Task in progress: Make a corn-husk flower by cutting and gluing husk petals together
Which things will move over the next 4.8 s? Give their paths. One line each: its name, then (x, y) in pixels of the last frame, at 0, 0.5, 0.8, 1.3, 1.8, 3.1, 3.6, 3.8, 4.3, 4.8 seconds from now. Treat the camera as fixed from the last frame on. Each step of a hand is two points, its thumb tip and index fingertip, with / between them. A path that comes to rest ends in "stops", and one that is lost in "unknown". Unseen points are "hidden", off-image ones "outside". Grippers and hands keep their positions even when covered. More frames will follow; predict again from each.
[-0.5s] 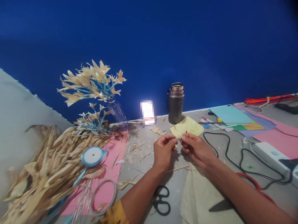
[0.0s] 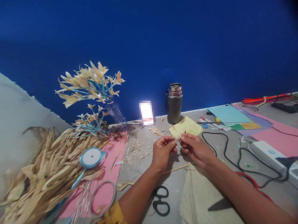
left hand: (177, 141)/(174, 140) (177, 143)/(175, 141) (178, 143)/(177, 142) (178, 143)/(176, 142) (177, 143)/(176, 144) (178, 146)/(175, 145) stops
right hand: (180, 136)/(182, 141) (179, 137)/(181, 141) (179, 138)/(180, 141) (179, 138)/(180, 142) (178, 139)/(180, 142) (178, 142)/(181, 144) (176, 142)/(179, 145) (176, 142)/(179, 145) (176, 142)/(179, 146) (179, 137)/(177, 142)

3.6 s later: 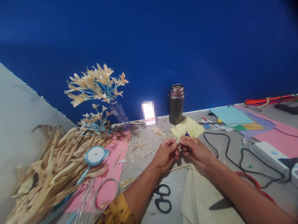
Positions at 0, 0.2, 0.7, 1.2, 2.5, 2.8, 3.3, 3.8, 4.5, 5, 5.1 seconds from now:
small corn-husk flower: (177, 142) (177, 142) (177, 143) (177, 142) (149, 149) (148, 148) (150, 147) (162, 153) (170, 144) (167, 135) (168, 132)
corn-husk petal: hidden hidden hidden hidden hidden (163, 134) (164, 133) (170, 136) (172, 141) hidden hidden
left hand: (179, 144)/(177, 146) (177, 144)/(176, 145) (177, 145)/(175, 145) (176, 143)/(174, 146) (148, 151)/(145, 152) (147, 151)/(144, 152) (149, 150)/(147, 151) (161, 154)/(160, 154) (172, 144)/(170, 145) (169, 136)/(166, 138) (170, 133)/(167, 137)
right hand: (178, 142)/(181, 145) (178, 141)/(180, 145) (177, 141)/(181, 145) (180, 136)/(179, 141) (166, 134)/(166, 135) (162, 134)/(163, 131) (164, 133)/(165, 133) (169, 134)/(173, 138) (170, 142)/(172, 144) (196, 146)/(199, 146) (197, 138)/(202, 141)

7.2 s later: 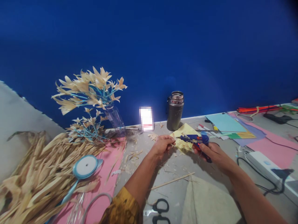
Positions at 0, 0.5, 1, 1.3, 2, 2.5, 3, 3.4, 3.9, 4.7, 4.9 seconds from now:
blue hot glue gun: (198, 141) (198, 140) (199, 140) (197, 142) hidden hidden (193, 165) stops
small corn-husk flower: (176, 141) (175, 140) (175, 139) (175, 140) (178, 146) (180, 151) (184, 154) hidden hidden (167, 164) (169, 168)
left hand: (176, 140)/(174, 143) (177, 139)/(172, 141) (177, 140)/(173, 142) (177, 140)/(173, 142) (180, 146)/(174, 148) (178, 146)/(178, 150) (184, 154)/(187, 155) (150, 155)/(148, 160) (168, 163)/(167, 166) (165, 159)/(165, 157) (168, 163)/(166, 161)
right hand: (197, 143)/(194, 153) (197, 144)/(197, 154) (197, 144)/(199, 155) (195, 145)/(196, 153) (186, 150)/(183, 149) (184, 152)/(182, 154) (188, 153)/(185, 154) (197, 144)/(197, 147) (192, 148)/(192, 150) (187, 151)/(189, 155) (185, 154)/(188, 158)

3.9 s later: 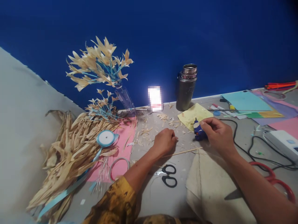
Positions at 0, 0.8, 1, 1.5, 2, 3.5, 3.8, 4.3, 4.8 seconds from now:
small corn-husk flower: hidden (174, 137) (177, 140) (176, 134) (182, 138) (185, 139) (185, 140) (185, 140) (182, 136)
left hand: (176, 138)/(175, 141) (173, 133)/(173, 131) (175, 136)/(173, 135) (175, 132)/(170, 131) (181, 137)/(176, 135) (185, 140)/(182, 141) (186, 141)/(182, 142) (186, 142)/(183, 142) (182, 139)/(178, 141)
right hand: (201, 123)/(201, 126) (196, 125)/(197, 130) (194, 128)/(196, 133) (186, 134)/(187, 138) (185, 134)/(185, 136) (191, 135)/(188, 136) (191, 134)/(190, 137) (190, 135)/(189, 137) (193, 136)/(190, 134)

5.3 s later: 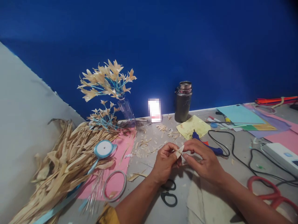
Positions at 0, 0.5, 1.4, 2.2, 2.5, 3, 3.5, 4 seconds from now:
small corn-husk flower: (180, 152) (183, 156) (183, 154) (182, 151) (183, 152) (164, 148) (162, 150) (142, 139)
left hand: (182, 153)/(178, 153) (184, 154)/(181, 157) (184, 155)/(180, 155) (182, 154)/(179, 154) (182, 154)/(180, 151) (164, 152)/(162, 152) (161, 155)/(159, 155) (145, 146)/(143, 146)
right hand: (186, 153)/(183, 153) (188, 153)/(185, 157) (189, 153)/(184, 157) (186, 153)/(183, 153) (186, 153)/(183, 154) (193, 147)/(194, 139) (182, 160)/(181, 157) (184, 152)/(185, 155)

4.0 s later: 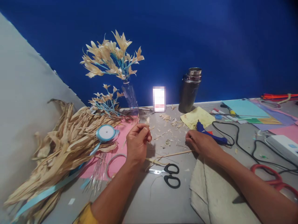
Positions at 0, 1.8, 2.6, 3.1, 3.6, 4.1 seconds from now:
small corn-husk flower: (148, 121) (161, 140) (173, 141) (172, 140) (168, 140) (164, 134)
left hand: (151, 128)/(149, 129) (161, 143)/(159, 143) (172, 142)/(171, 141) (172, 142)/(170, 141) (167, 138)/(165, 143) (163, 136)/(161, 138)
right hand: (187, 139)/(188, 142) (208, 182)/(209, 191) (172, 143)/(173, 145) (175, 141)/(174, 144) (173, 142)/(172, 146) (174, 119)/(175, 122)

